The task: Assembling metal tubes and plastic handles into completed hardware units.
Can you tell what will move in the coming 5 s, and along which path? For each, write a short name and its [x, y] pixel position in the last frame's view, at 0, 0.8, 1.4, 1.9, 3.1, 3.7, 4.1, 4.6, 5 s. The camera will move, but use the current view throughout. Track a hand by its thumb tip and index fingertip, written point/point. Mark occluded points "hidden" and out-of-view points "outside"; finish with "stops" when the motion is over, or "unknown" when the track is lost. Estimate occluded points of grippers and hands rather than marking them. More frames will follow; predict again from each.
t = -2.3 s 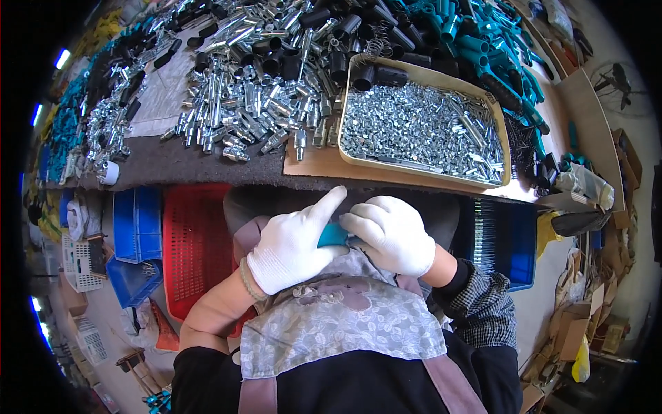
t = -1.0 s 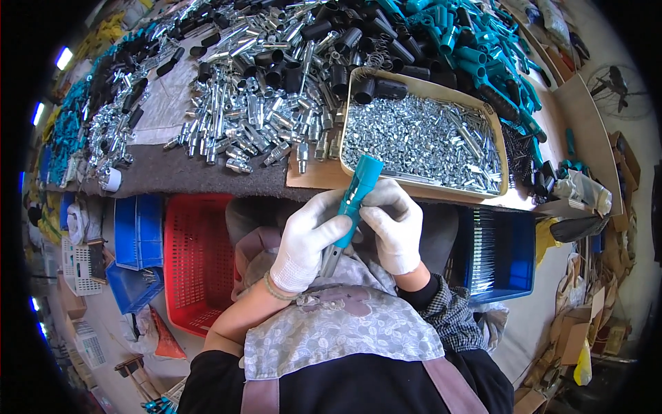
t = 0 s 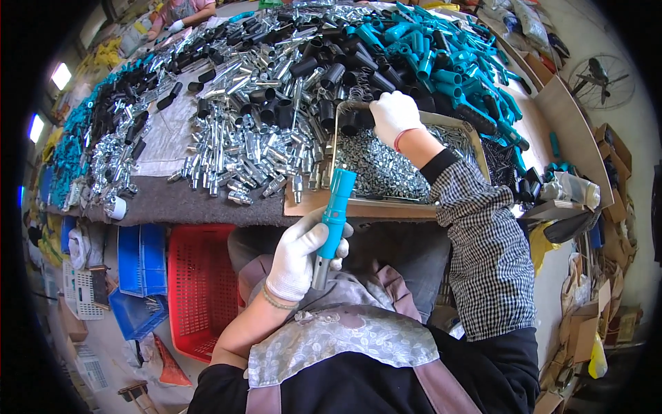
teal barrel housing with metal tube: [334, 219] [345, 232] [369, 260] [378, 267] [346, 247] [321, 245] [295, 260] [294, 287] [298, 276]
black plastic sleeve: [367, 119] [391, 190] [391, 245] [402, 262] [368, 237] [344, 235] [318, 249] [318, 288] [323, 272]
narrow coil spring: hidden hidden hidden hidden [396, 222] [375, 219] [351, 234] hidden hidden
teal pistol-grip handle: [478, 118] [478, 118] [478, 118] [478, 118] [478, 118] [464, 169] [405, 235] [389, 253] [377, 264]
left hand: [322, 223]/[338, 211] [340, 235]/[347, 222] [385, 270]/[381, 231] [398, 288]/[391, 251] [366, 266]/[361, 220] [342, 262]/[340, 221] [317, 276]/[313, 230] [311, 310]/[323, 279] [315, 293]/[322, 260]
right hand: [380, 121]/[380, 111] [400, 175]/[396, 174] [390, 244]/[389, 221] [473, 159]/[472, 160] [424, 160]/[418, 142] [462, 179]/[461, 140] [405, 233]/[386, 216] [375, 290]/[348, 292] [373, 276]/[351, 257]

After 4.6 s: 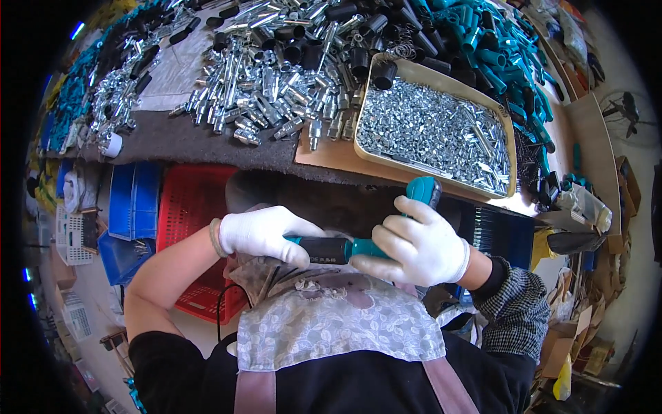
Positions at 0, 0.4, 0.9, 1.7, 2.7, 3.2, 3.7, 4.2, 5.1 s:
teal barrel housing with metal tube: [294, 244] [300, 232] [278, 222] [299, 264] [359, 190] [355, 210] [345, 223] [348, 239] [351, 234]
black plastic sleeve: [324, 249] [332, 232] [306, 219] [320, 266] [373, 239] hidden hidden hidden hidden
teal pistol-grip handle: [405, 223] [390, 231] [381, 216] [389, 263] [388, 267] [410, 249] [430, 242] stops
threaded metal nozzle: [314, 135] [314, 135] [314, 135] [314, 135] [314, 138] [307, 158] [297, 204] [308, 229] [319, 224]
left hand: [310, 273]/[327, 239] [317, 254]/[329, 218] [301, 242]/[305, 215] [307, 257]/[310, 241] [315, 148]/[314, 126] [313, 161]/[317, 149] [310, 208]/[311, 201] [316, 239]/[323, 220] [317, 236]/[346, 206]
right hand: [384, 260]/[356, 258] [384, 244]/[363, 220] [447, 209]/[424, 175] [405, 220]/[381, 196] [360, 219]/[355, 210] [348, 227]/[351, 189] [345, 241]/[344, 204] [342, 252]/[338, 226] [350, 246]/[340, 232]

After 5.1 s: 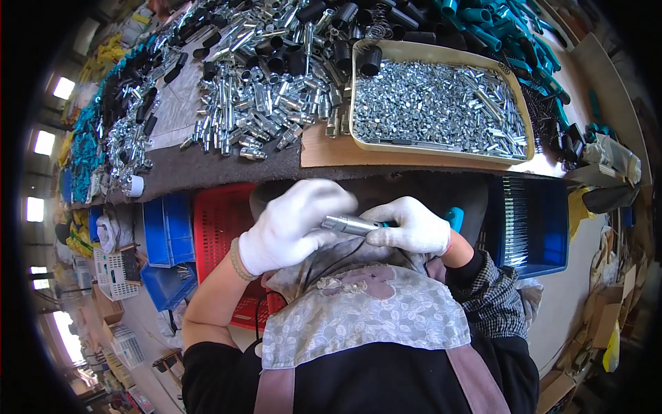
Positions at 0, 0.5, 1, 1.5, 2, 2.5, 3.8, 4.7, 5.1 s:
teal barrel housing with metal tube: [370, 227] [372, 223] [373, 229] [372, 228] [370, 222] [373, 237] [376, 256] [374, 231] [377, 247]
teal pistol-grip handle: [453, 220] [458, 224] [459, 223] [456, 222] [470, 223] [446, 222] [416, 262] [461, 221] [440, 223]
threaded metal nozzle: [332, 223] [321, 213] [330, 227] [332, 226] [325, 218] [327, 230] [338, 261] [331, 231] [338, 247]
left hand: [333, 235]/[352, 201] [328, 231]/[323, 189] [331, 239]/[341, 221] [336, 240]/[341, 228] [332, 215]/[330, 211] [324, 244]/[351, 241] [334, 280]/[353, 275] [335, 243]/[346, 213] [343, 264]/[355, 252]
right hand: [370, 239]/[360, 226] [365, 236]/[361, 216] [367, 245]/[361, 221] [367, 245]/[360, 227] [364, 237]/[365, 211] [371, 253]/[362, 240] [377, 267]/[367, 261] [364, 251]/[362, 221] [377, 270]/[366, 250]

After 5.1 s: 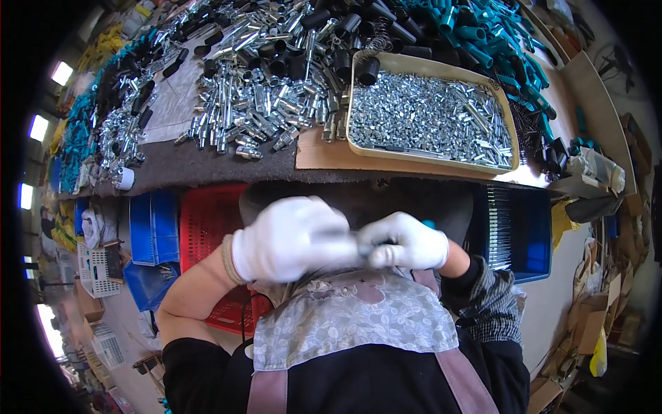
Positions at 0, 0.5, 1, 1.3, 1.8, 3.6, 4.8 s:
teal barrel housing with metal tube: [367, 248] [398, 219] [378, 208] hidden hidden hidden hidden
black plastic sleeve: hidden [383, 247] [365, 219] hidden hidden hidden hidden
teal pistol-grip handle: [428, 226] [378, 264] [348, 230] [338, 236] [351, 225] [204, 236] hidden
threaded metal nozzle: [333, 243] [421, 149] hidden hidden hidden hidden hidden
left hand: [335, 264]/[347, 251] [346, 256]/[337, 154] [346, 246]/[356, 214] [342, 248]/[337, 227] [355, 237]/[349, 219] [213, 243]/[201, 234] [230, 110]/[223, 107]
right hand: [368, 270]/[356, 252] [423, 199]/[380, 192] [384, 192]/[378, 190] [348, 183]/[345, 179] [346, 183]/[344, 177] [362, 214]/[357, 217] [265, 71]/[267, 74]

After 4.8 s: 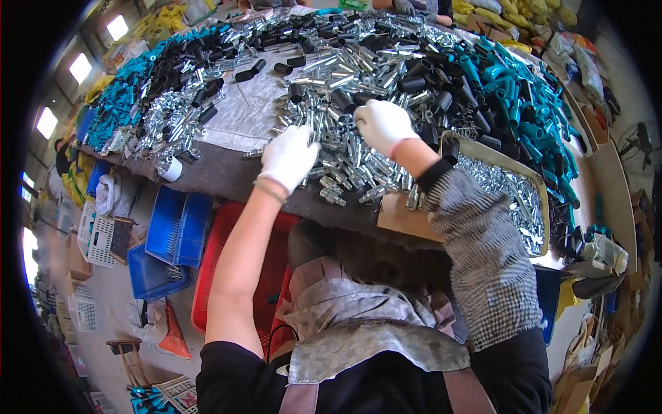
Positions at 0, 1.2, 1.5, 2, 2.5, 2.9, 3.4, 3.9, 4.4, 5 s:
slotted metal tube: hidden [413, 264] [425, 277] [434, 255] [428, 242] [433, 268] [436, 302] [436, 300] [434, 295] [422, 255]
stepped metal piston rod: [308, 140] [385, 236] [408, 265] hidden hidden hidden hidden hidden hidden hidden
wide coil spring: hidden hidden hidden hidden [464, 258] [445, 278] [444, 303] [447, 302] [447, 296] [437, 243]
left hand: [316, 145]/[307, 139] [405, 258]/[406, 241] [433, 294]/[427, 264] [433, 257]/[418, 234] [408, 230]/[387, 186] [430, 266]/[418, 241] [430, 310]/[440, 296] [432, 310]/[440, 294] [431, 305]/[439, 288] [430, 278]/[418, 244]
right hand: [361, 121]/[359, 123] [414, 274]/[410, 260] [434, 275]/[415, 275] [501, 208]/[511, 204] [475, 269]/[479, 252] [462, 280]/[445, 279] [456, 301]/[450, 297] [507, 286]/[506, 279] [512, 285]/[511, 280] [436, 287]/[431, 274]

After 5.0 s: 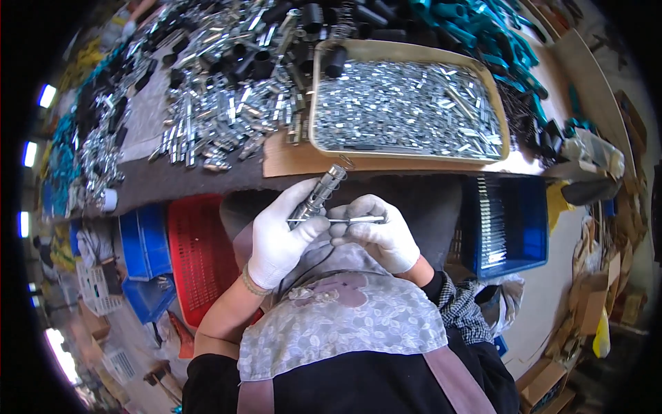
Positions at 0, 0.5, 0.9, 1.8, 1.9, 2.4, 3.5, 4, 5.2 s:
slotted metal tube: [319, 195] [291, 202] [297, 221] [322, 238] [318, 234] [321, 226] [318, 218] [315, 220] [302, 264]
wide coil spring: [335, 175] [307, 181] [321, 208] [343, 230] [342, 224] [342, 216] [340, 208] [338, 208] hidden
long thin metal pin: [350, 219] [317, 228] [378, 196] [364, 222] [363, 216] [355, 211] hidden hidden hidden
teal barrel housing: hidden hidden hidden hidden hidden hidden [459, 29] [434, 93] [333, 256]
left hand: [332, 221]/[316, 182] [294, 224]/[288, 196] [301, 241]/[295, 212] [323, 252]/[322, 229] [319, 248]/[318, 223] [321, 238]/[319, 215] [315, 233]/[313, 210] [310, 237]/[306, 210] [325, 280]/[323, 242]
right hand: [354, 227]/[347, 212] [328, 237]/[324, 227] [399, 202]/[395, 196] [356, 233]/[360, 213] [377, 214]/[371, 194] [369, 236]/[355, 213] [473, 41]/[473, 34] [419, 117]/[429, 101] [346, 260]/[338, 226]

